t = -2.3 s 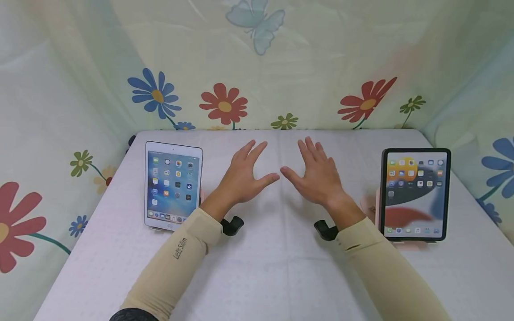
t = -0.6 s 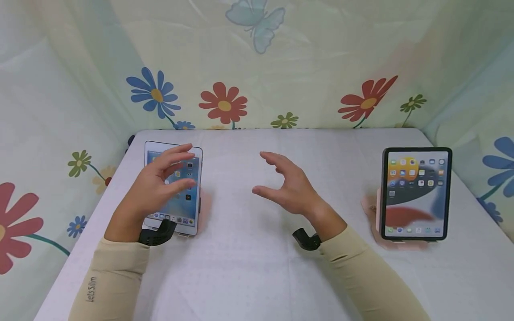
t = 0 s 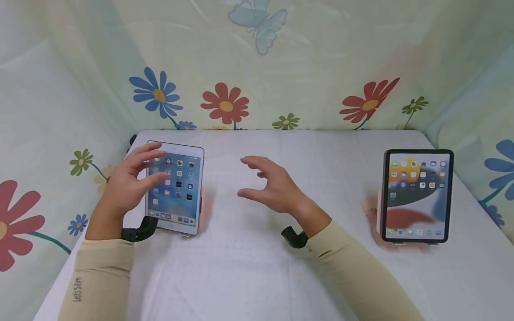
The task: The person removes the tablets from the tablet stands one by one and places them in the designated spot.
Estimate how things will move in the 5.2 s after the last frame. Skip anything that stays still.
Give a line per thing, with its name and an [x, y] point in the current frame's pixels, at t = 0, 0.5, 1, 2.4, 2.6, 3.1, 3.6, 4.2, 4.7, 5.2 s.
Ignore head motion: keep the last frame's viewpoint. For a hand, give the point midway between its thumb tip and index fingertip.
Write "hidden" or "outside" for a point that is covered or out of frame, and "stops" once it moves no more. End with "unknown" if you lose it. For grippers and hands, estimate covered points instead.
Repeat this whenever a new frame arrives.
white tablet: [174, 187] [174, 187] [174, 187] [175, 186] [175, 186] [174, 185] [175, 184] [182, 179] [191, 179] [202, 182]
left hand: [177, 162] [159, 156] [164, 160] [171, 163] [171, 162] [171, 161] [171, 160] [175, 157] [181, 158] [192, 160]
right hand: [251, 177] [239, 179] [229, 178] [205, 184] [205, 181] [205, 180] [207, 177] [216, 167] [225, 163] [235, 162]

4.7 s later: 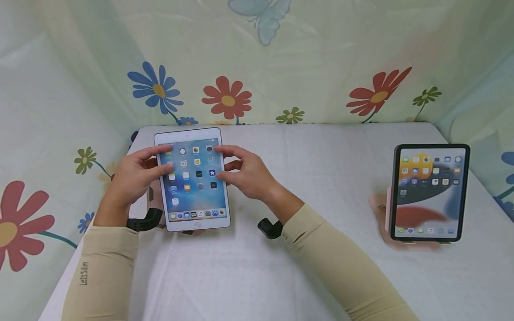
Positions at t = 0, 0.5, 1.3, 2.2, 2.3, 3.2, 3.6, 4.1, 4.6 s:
white tablet: [192, 178] [203, 181] [225, 181] [249, 175] [252, 174] [265, 172] [267, 173] stops
left hand: [182, 156] [193, 158] [217, 158] [243, 150] [246, 149] [260, 146] [264, 148] stops
right hand: [227, 161] [237, 159] [260, 160] [286, 154] [288, 153] [299, 151] stops

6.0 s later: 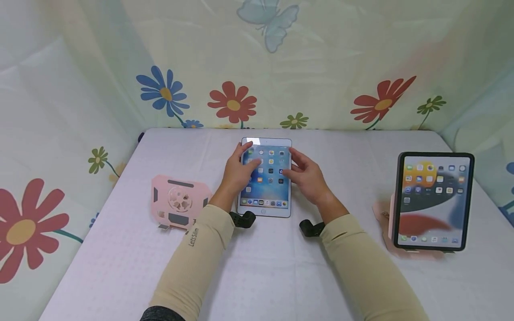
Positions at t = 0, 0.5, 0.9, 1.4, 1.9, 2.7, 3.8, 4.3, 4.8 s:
white tablet: [265, 177] [266, 178] [264, 179] [263, 180] [262, 181] [260, 184] stops
left hand: [267, 150] [268, 150] [265, 149] [263, 149] [262, 150] [258, 152] [259, 154] [262, 154] [278, 152]
right hand: [297, 158] [295, 160] [293, 161] [292, 162] [289, 164] [286, 167] [285, 168] [288, 166] [298, 158]

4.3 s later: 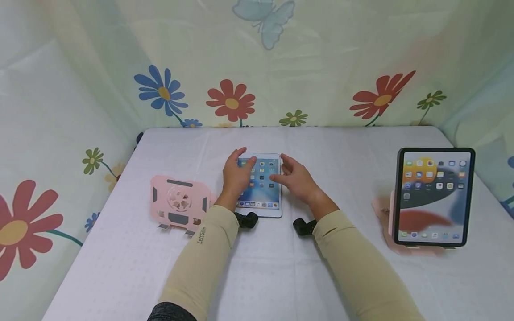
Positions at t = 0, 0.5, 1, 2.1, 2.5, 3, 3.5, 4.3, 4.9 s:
left hand: [261, 152] [277, 150] [297, 153] [342, 169] [359, 174] [374, 184] [386, 184] [405, 190] [415, 189]
right hand: [287, 164] [297, 156] [322, 151] [434, 168] [479, 169] [494, 182] [495, 185] [487, 189] [475, 189]

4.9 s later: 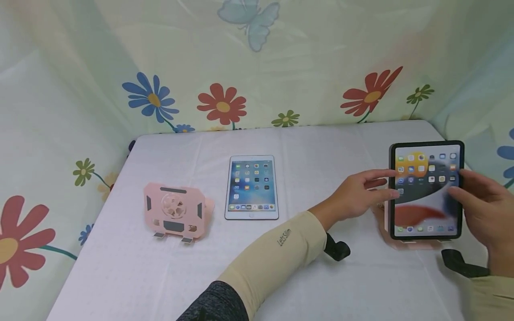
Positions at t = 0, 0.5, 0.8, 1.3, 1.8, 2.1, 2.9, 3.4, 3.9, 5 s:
black tablet: [426, 191] [426, 190] [426, 191] [426, 191] [431, 189] [434, 187] [415, 183] [393, 180] [369, 175] [335, 169]
left hand: [408, 184] [409, 182] [413, 181] [412, 180] [411, 179] [410, 178] [392, 166] [371, 161] [350, 157] [318, 153]
right hand: [466, 181] [464, 179] [465, 179] [465, 176] [471, 171] [479, 171] [466, 170] [443, 167] [417, 162] [379, 155]

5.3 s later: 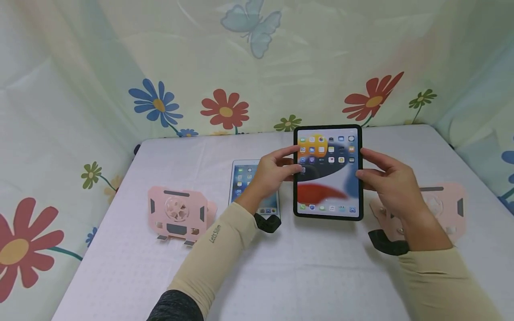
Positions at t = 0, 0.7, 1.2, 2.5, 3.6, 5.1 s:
black tablet: [328, 172] [315, 175] [312, 177] [309, 183] [308, 186] [307, 189]
left hand: [312, 156] [301, 159] [298, 163] [298, 169] [297, 170] [294, 173]
right hand: [371, 158] [356, 160] [351, 162] [345, 168] [339, 171] [336, 174]

